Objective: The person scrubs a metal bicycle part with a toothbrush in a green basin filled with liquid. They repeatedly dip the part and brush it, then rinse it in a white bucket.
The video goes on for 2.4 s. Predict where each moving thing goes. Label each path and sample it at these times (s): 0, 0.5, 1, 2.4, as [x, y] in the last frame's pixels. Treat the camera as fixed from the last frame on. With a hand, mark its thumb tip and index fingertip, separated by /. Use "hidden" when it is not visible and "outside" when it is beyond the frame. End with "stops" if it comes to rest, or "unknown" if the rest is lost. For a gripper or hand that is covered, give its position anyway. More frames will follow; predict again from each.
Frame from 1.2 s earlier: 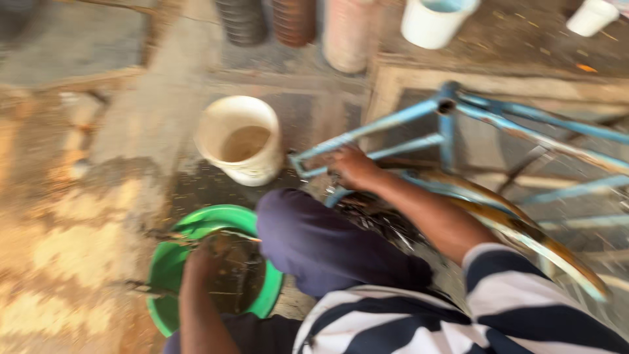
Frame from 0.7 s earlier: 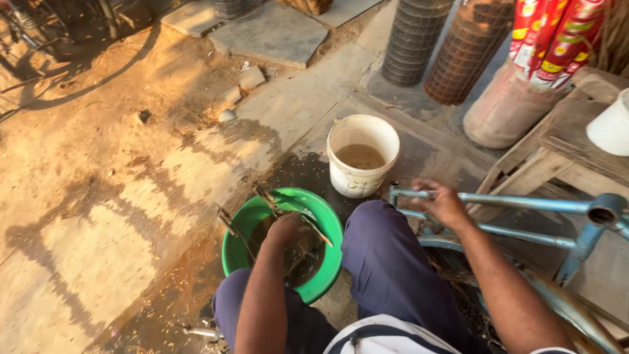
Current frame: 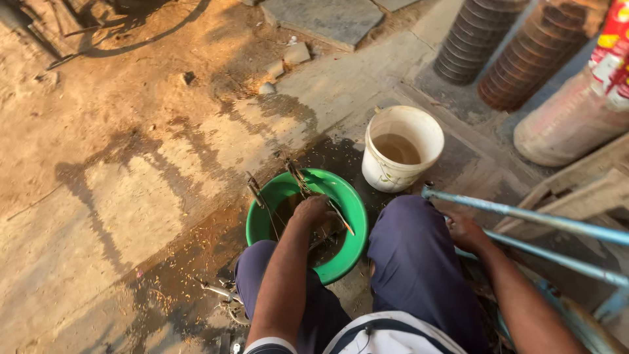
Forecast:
left hand: [335, 213]/[328, 200] [336, 213]/[330, 199] [334, 213]/[327, 197] [310, 222]/[303, 206]
right hand: [443, 225]/[443, 211] [452, 218]/[450, 213] [447, 215]/[446, 207] outside

